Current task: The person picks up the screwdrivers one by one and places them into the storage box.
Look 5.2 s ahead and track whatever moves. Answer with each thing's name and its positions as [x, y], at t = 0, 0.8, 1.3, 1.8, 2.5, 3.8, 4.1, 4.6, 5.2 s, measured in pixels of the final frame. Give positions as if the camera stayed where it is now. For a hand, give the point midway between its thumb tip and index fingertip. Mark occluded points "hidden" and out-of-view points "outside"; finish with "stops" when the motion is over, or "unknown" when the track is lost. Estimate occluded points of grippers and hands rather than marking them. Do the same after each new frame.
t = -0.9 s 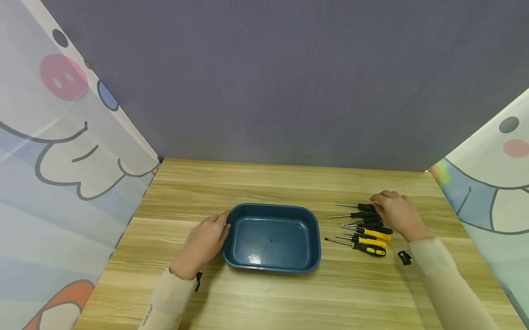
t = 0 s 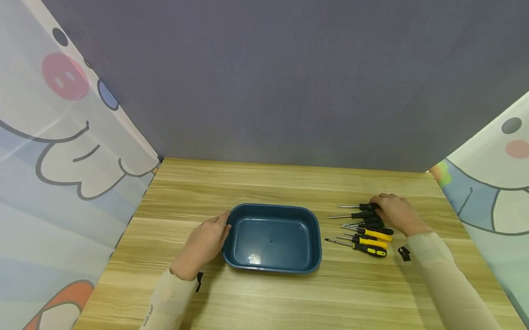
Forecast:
black-handled screwdriver: [362, 206] [362, 202] [351, 198] [331, 199] [295, 205] [263, 222] [264, 229] stops
right hand: [378, 210] [378, 207] [369, 205] [348, 205] [309, 211] [273, 225] [272, 231] [271, 229] [284, 228]

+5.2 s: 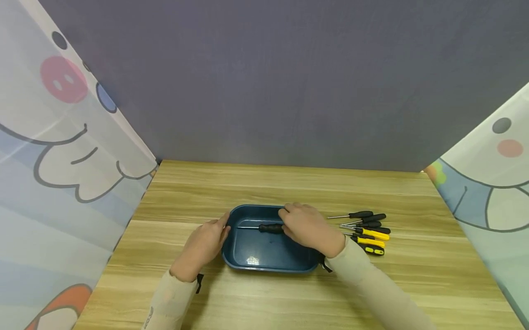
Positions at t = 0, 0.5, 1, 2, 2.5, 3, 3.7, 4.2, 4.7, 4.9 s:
black screwdriver with yellow markings: [360, 246] [360, 246] [360, 246] [360, 246] [354, 245] [354, 245] [352, 246] [354, 238] [350, 221] [335, 217]
right hand: [283, 228] [311, 226] [344, 231] [378, 257] [378, 258] [377, 257] [374, 257] [376, 252] [372, 233] [357, 228]

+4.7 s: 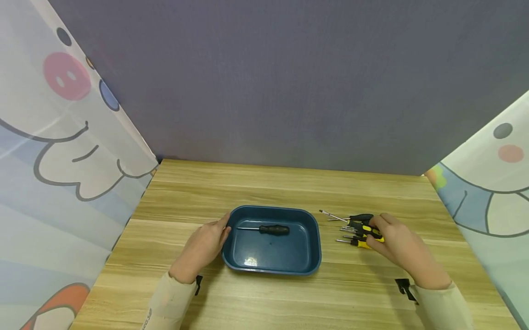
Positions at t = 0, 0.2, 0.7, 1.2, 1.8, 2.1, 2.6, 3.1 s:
black screwdriver with yellow markings: [352, 223] [337, 219] [298, 214] [271, 217] [267, 217] [266, 219] stops
right hand: [373, 236] [358, 230] [316, 223] [286, 224] [280, 222] stops

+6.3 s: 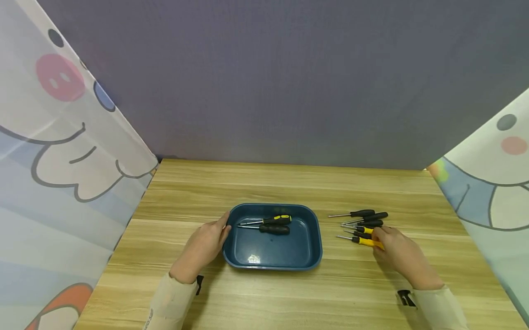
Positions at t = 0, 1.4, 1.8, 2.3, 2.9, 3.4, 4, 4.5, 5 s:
yellow-handled screwdriver: [362, 241] [352, 224] [339, 219] [316, 215] [284, 215] [269, 221] [266, 226] [266, 222] [266, 222]
right hand: [379, 251] [367, 235] [353, 229] [331, 224] [298, 222] [280, 226] [276, 231] [276, 227] [278, 223]

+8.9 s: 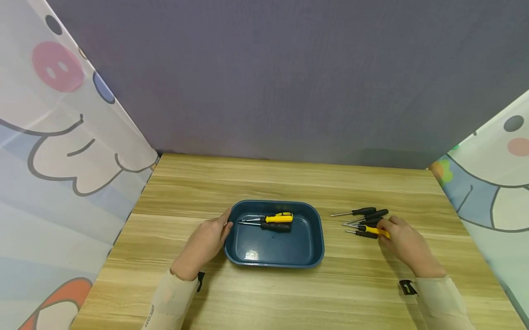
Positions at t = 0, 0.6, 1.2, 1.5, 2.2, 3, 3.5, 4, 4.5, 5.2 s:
yellow-handled screwdriver: [369, 229] [371, 229] [368, 228] [360, 223] [321, 208] [276, 208] [270, 210] stops
right hand: [384, 239] [385, 240] [382, 237] [376, 234] [336, 215] [289, 212] [282, 213] [282, 213] [281, 213] [294, 213]

